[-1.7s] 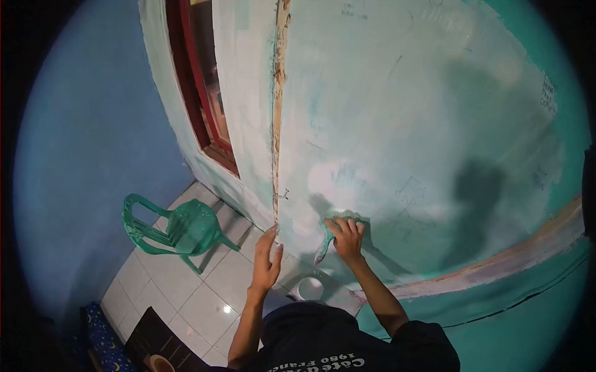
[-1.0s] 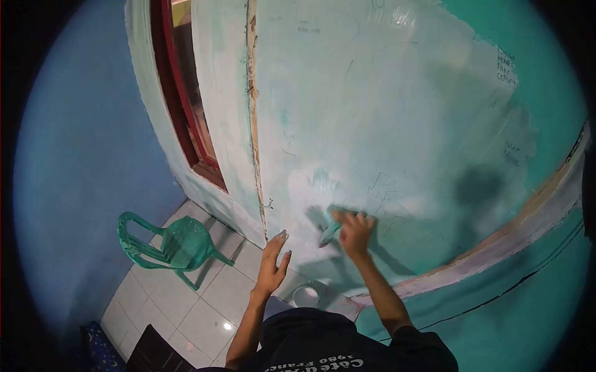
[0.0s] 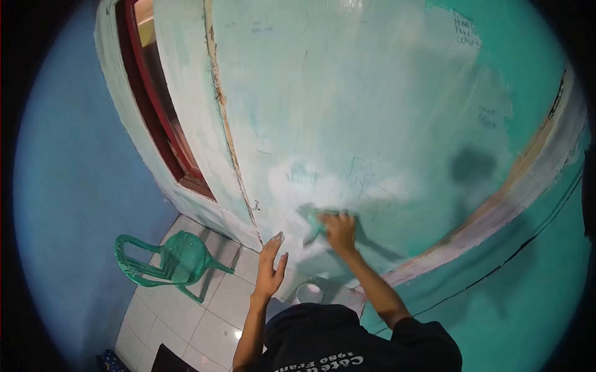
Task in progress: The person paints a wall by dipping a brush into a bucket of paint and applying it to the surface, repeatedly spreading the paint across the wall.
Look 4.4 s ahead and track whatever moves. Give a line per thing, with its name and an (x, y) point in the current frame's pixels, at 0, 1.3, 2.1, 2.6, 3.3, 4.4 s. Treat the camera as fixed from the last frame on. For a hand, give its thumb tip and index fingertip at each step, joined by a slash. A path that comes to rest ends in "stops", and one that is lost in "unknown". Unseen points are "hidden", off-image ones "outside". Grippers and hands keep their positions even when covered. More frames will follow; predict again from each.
wide paintbrush with green handle: (319, 224) (304, 168) (281, 218) (292, 203) (293, 174) (305, 238)
left hand: (285, 253)/(280, 234) (262, 240)/(251, 219) (276, 246)/(280, 235) (252, 240)/(248, 224) (241, 245)/(239, 231) (250, 273)/(250, 261)
right hand: (329, 224)/(319, 215) (321, 161)/(304, 150) (290, 218)/(279, 209) (301, 195)/(288, 192) (303, 170)/(281, 159) (312, 238)/(300, 230)

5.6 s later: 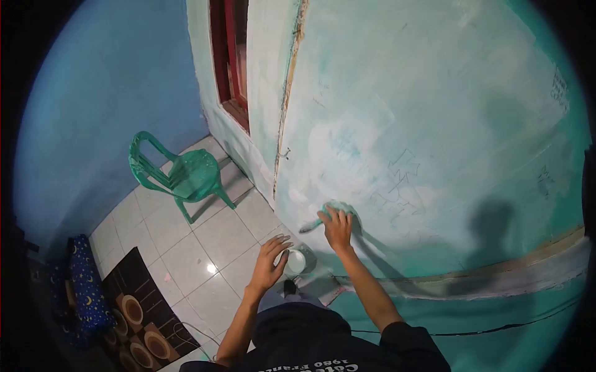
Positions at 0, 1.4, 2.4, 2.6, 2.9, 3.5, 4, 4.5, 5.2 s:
wide paintbrush with green handle: (323, 217) (405, 188) (344, 177) (361, 145) (317, 209) (522, 243) (493, 267) (460, 269) (439, 283)
left hand: (288, 253)/(291, 242) (340, 228)/(348, 215) (272, 231)/(278, 219) (263, 226)/(269, 214) (258, 229)/(263, 217) (386, 248)/(405, 240) (412, 271)/(428, 265) (439, 240)/(460, 227) (470, 246)/(486, 235)
right hand: (331, 218)/(321, 211) (409, 194)/(403, 177) (347, 186)/(337, 169) (361, 154)/(349, 133) (324, 212)/(315, 199) (520, 239)/(530, 223) (490, 263)/(499, 247) (464, 262)/(474, 255) (445, 275)/(451, 266)

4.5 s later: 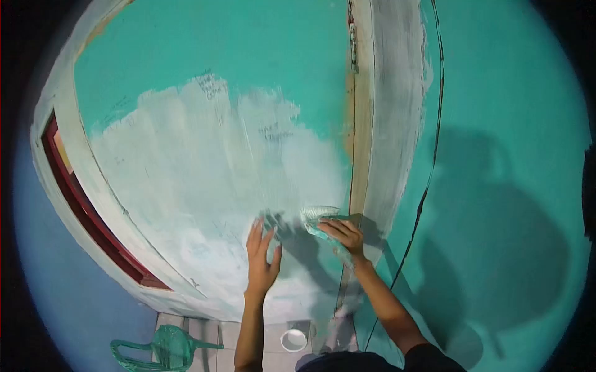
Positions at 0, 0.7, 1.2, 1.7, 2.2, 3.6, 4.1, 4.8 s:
wide paintbrush with green handle: (329, 234) (337, 255) (329, 194) (351, 152) (350, 218) (272, 178) (237, 186) (244, 251)
left hand: (278, 243)/(275, 224) (295, 224)/(294, 206) (289, 217)/(287, 198) (285, 216)/(284, 196) (287, 229)/(291, 213) (234, 232)/(232, 214) (212, 244)/(209, 228) (216, 272)/(218, 255)
right hand: (330, 227)/(321, 218) (337, 246)/(328, 239) (333, 190)/(323, 180) (344, 142)/(335, 130) (343, 214)/(331, 205) (279, 181)/(255, 170) (244, 194)/(222, 181) (248, 244)/(228, 231)

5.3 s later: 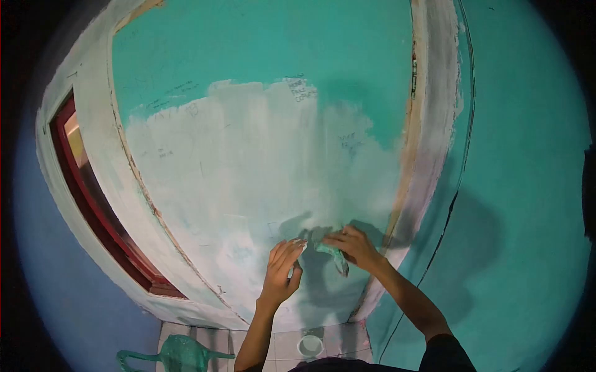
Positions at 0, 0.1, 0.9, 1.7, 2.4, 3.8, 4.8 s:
wide paintbrush with green handle: (333, 250) (336, 247) (361, 198) (351, 276) (342, 367) (318, 351) (311, 350)
left hand: (294, 262)/(304, 244) (301, 261)/(310, 241) (313, 233)/(321, 212) (330, 284)/(334, 266) outside/(310, 366) (306, 361)/(300, 354) (308, 356)/(299, 349)
right hand: (341, 240)/(328, 229) (345, 243)/(332, 232) (368, 191)/(354, 180) (356, 273)/(345, 265) (342, 368)/(340, 360) (320, 353)/(318, 349) (314, 351)/(308, 348)

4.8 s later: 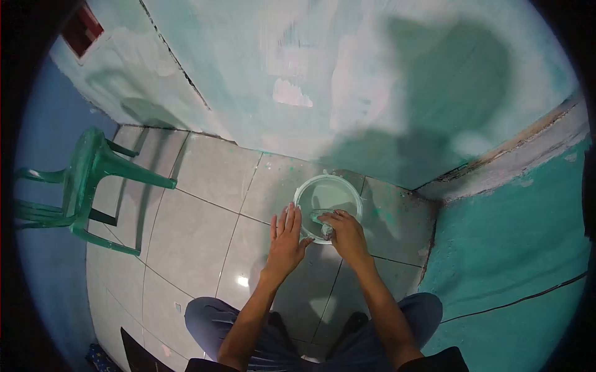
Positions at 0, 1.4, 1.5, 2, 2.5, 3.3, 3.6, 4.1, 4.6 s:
wide paintbrush with green handle: (325, 224) (323, 217) (322, 219) (332, 235) (339, 247) (332, 248) stops
left hand: (309, 237)/(296, 207) (304, 240)/(292, 209) (305, 240)/(294, 209) (308, 237)/(313, 220) (309, 243)/(302, 211) (303, 246)/(298, 213) (298, 245)/(299, 213) stops
right hand: (331, 230)/(320, 214) (330, 221)/(324, 210) (331, 226)/(323, 215) (338, 252)/(328, 243) (337, 248)/(327, 233) (333, 250)/(322, 234) stops

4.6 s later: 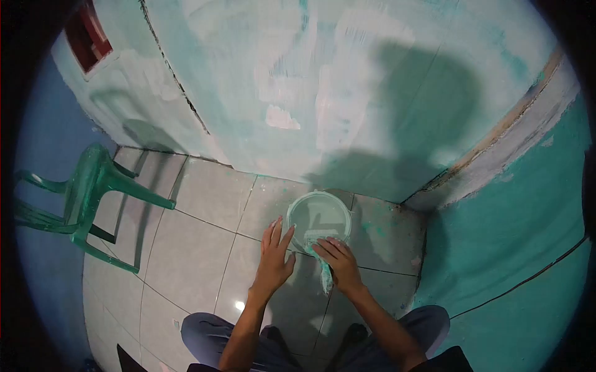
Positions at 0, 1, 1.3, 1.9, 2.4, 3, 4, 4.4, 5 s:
wide paintbrush with green handle: (323, 256) (318, 259) (318, 254) (449, 44) hidden hidden outside hidden hidden
left hand: (292, 254)/(294, 225) (290, 262)/(293, 233) (292, 257)/(291, 227) (241, 99)/(245, 28) unknown
right hand: (327, 259)/(314, 243) (328, 262)/(315, 245) (330, 259)/(317, 240) (453, 71)/outside unknown

